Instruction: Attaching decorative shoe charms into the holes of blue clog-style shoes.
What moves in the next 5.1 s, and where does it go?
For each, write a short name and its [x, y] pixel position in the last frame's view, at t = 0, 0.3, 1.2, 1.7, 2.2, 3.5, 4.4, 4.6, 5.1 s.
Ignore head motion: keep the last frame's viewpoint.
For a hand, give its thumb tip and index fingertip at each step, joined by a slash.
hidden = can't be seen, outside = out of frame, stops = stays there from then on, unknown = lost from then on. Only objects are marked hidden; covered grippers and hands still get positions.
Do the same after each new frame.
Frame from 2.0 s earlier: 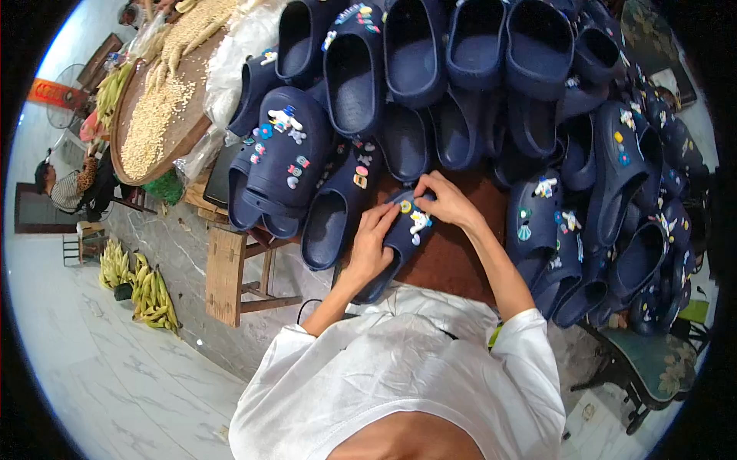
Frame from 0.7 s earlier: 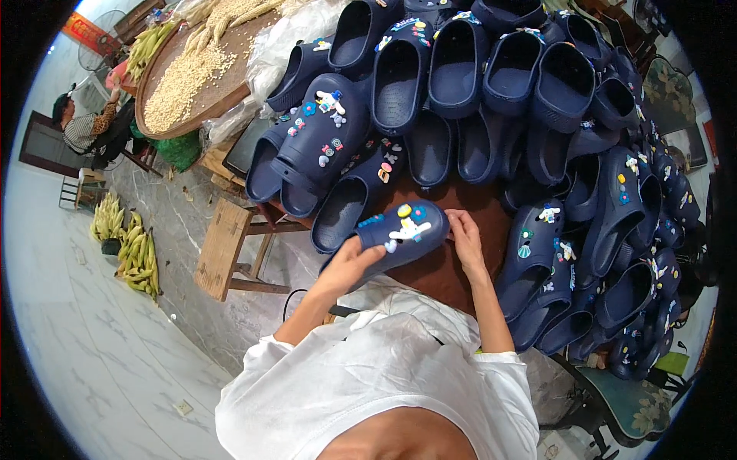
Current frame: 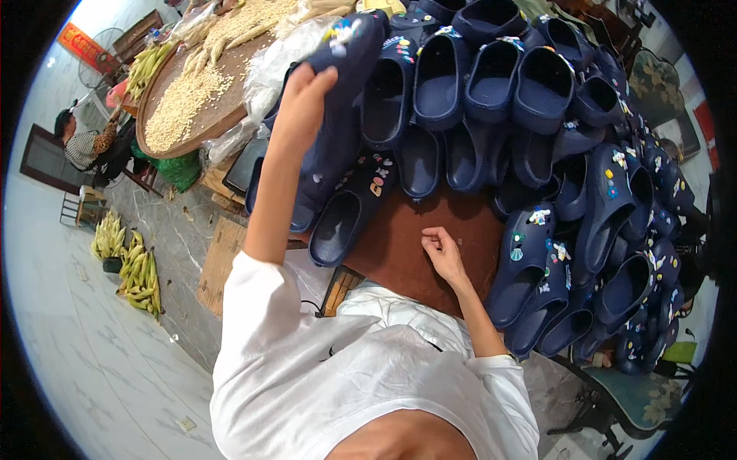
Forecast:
navy blue clog: [340, 67] [349, 49] [361, 73] stops
navy blue clog: [419, 158] [419, 158] [422, 198] [425, 228] [424, 254] [423, 257] stops
white cartoon dog charm: hidden hidden hidden [433, 174] [431, 204] hidden [464, 236] stops
left hand: [335, 70]/[340, 65] [369, 55]/[358, 42] [396, 157]/[420, 135] [414, 196]/[426, 180] [419, 236]/[421, 223] [441, 209]/[443, 204] [453, 234]/[460, 220] [429, 226]/[431, 207] [399, 224]/[415, 221]
right hand: [424, 240]/[425, 234] [423, 228]/[434, 215] [421, 248]/[435, 243] [439, 266]/[446, 267] [435, 228]/[453, 230] [438, 241]/[453, 238] [436, 253]/[450, 250] [438, 247]/[447, 249] [439, 250]/[445, 254]

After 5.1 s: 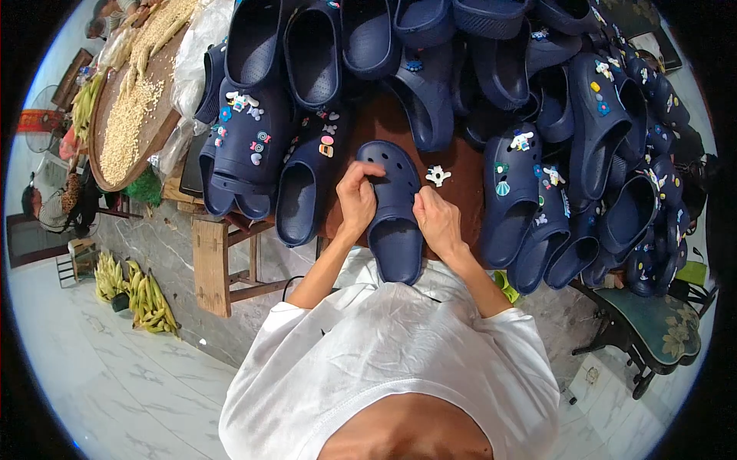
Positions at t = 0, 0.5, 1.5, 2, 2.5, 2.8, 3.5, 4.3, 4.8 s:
navy blue clog: [393, 212] [395, 213] [396, 214] [398, 212] [399, 212] [398, 211] [360, 196] [349, 196] [349, 196]
navy blue clog: [425, 97] [425, 97] [425, 97] [425, 97] [425, 97] [425, 97] [425, 97] [428, 121] [416, 165]
left hand: [364, 179]/[381, 172] [386, 162]/[389, 166] [413, 185]/[433, 161] [401, 211]/[412, 198] [407, 223]/[413, 206] [401, 221]/[412, 206] [357, 206]/[376, 186] [410, 120]/[398, 108] [380, 161]/[386, 140]
right hand: [415, 198]/[423, 200] [410, 203]/[419, 204] [414, 200]/[423, 199] [421, 198]/[430, 202] [432, 193]/[430, 205] [447, 180]/[445, 188] [436, 170]/[448, 155] [426, 186]/[451, 172] [431, 191]/[439, 171]

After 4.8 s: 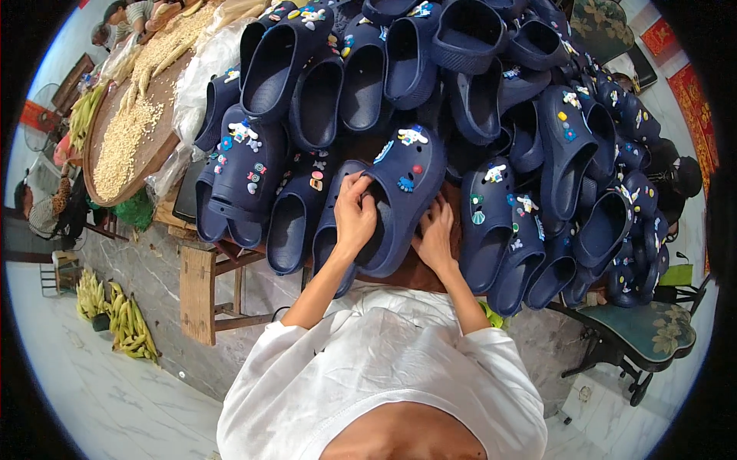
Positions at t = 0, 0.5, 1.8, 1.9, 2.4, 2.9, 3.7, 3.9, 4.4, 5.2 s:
navy blue clog: [335, 224] [335, 224] [348, 225] [346, 230] [279, 225] [182, 137] [205, 100] [216, 104] stops
navy blue clog: [400, 198] [400, 247] [396, 243] [396, 243] [395, 244] stops
white cartoon dog charm: [412, 136] [418, 196] [419, 199] [419, 198] [418, 198] [418, 198] [418, 198] [418, 198] [403, 198] [430, 198]
blue lettering charm: [383, 152] [394, 208] [397, 211] [397, 212] [396, 212] [396, 212] [396, 212] [396, 212] [389, 213] [386, 210]
left hand: [366, 195]/[372, 176] [374, 256]/[387, 235] [328, 230]/[343, 207] [325, 226]/[340, 204] [243, 227]/[253, 200] [153, 140]/[155, 121] [186, 123]/[172, 102] [226, 140]/[223, 114] [396, 221]/[388, 197] [393, 214]/[386, 204]
right hand: [413, 224]/[420, 205] [435, 209]/[441, 194] [411, 222]/[412, 207] [411, 222]/[412, 208] [417, 222]/[416, 208] [417, 222]/[416, 209] [421, 213]/[429, 196] [415, 211]/[427, 191] [398, 204]/[407, 190] [419, 188]/[428, 189]

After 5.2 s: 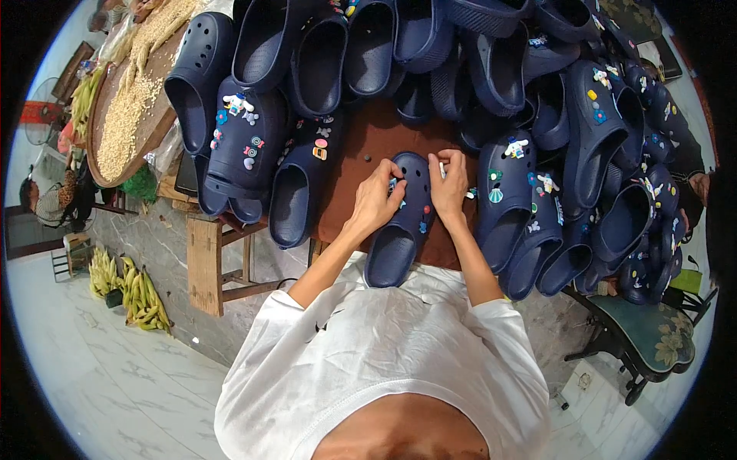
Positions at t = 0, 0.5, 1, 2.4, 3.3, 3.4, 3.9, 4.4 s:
blue lettering charm: [393, 184] [427, 163] stops
left hand: [402, 186]/[394, 175] [436, 161]/[435, 149] [377, 155]/[370, 140] [417, 182]/[423, 173] [403, 177]/[412, 170] [391, 182]/[396, 176] [413, 247]/[399, 227] [404, 228]/[397, 223]
right hand: [431, 157]/[441, 158] [417, 207]/[428, 208] [422, 211]/[429, 209] [410, 223]/[414, 217] [417, 204]/[420, 211] [420, 210]/[423, 211] [410, 226]/[413, 211] [409, 229]/[414, 210]

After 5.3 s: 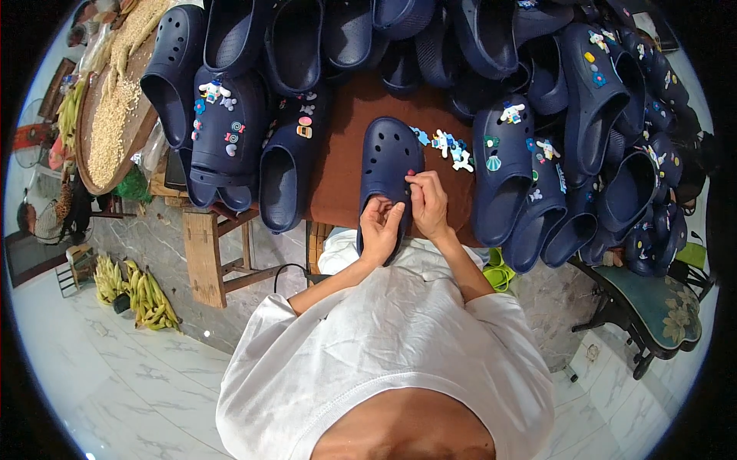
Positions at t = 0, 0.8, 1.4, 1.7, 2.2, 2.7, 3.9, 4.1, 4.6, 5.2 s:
navy blue clog: [387, 191] [387, 189] [387, 189] [387, 190] [362, 186] [365, 183] outside outside outside outside
navy blue clog: [400, 67] [400, 67] [400, 67] [400, 67] [400, 67] [400, 67] [400, 67] [400, 67] [400, 67] [439, 62]
left hand: [400, 204]/[395, 202] [408, 194]/[403, 183] [406, 195]/[405, 186] [407, 195]/[401, 182] [387, 189]/[373, 173] [378, 179]/[376, 173] outside outside outside [411, 63]/[391, 48]
right hand: [410, 185]/[408, 176] [403, 173]/[418, 172] [413, 167]/[420, 164] [433, 159]/[429, 161] [402, 172]/[405, 150] [402, 161]/[401, 145] [411, 129]/[410, 119] [423, 113]/[423, 103] [412, 97]/[430, 81] [449, 76]/[434, 78]

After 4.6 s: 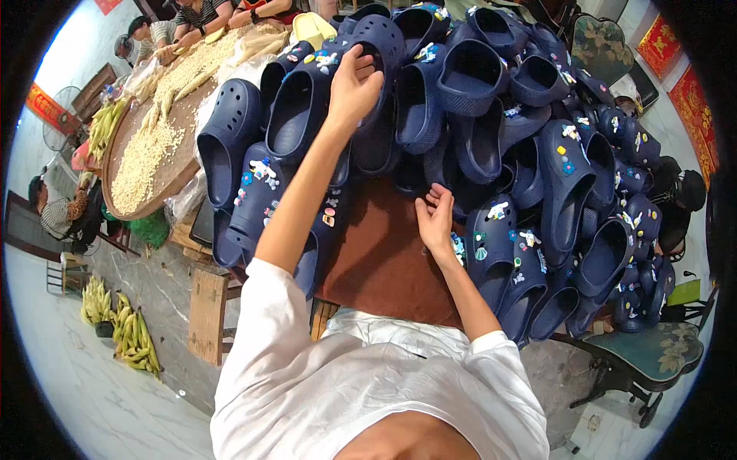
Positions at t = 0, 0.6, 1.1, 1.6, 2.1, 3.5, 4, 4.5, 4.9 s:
navy blue clog: [368, 71] [375, 132] stops
navy blue clog: [412, 175] [441, 170] [434, 183] [427, 183] [404, 242] [390, 281] stops
white cartoon dog charm: hidden hidden hidden hidden [434, 196] [404, 236] [417, 233] [445, 235] [445, 235]
left hand: [378, 75]/[359, 49] [419, 171]/[404, 156] [416, 149]/[402, 138] [411, 199]/[398, 166] [371, 272]/[373, 243] [381, 266]/[388, 254] [383, 261]/[387, 259] stops
right hand: [418, 199]/[433, 186] [449, 181]/[437, 182] [432, 203]/[422, 204] [474, 208]/[463, 205] [491, 188]/[479, 180] [394, 238]/[403, 229] [402, 224]/[414, 230] [420, 248]/[434, 247] [415, 254]/[425, 253]

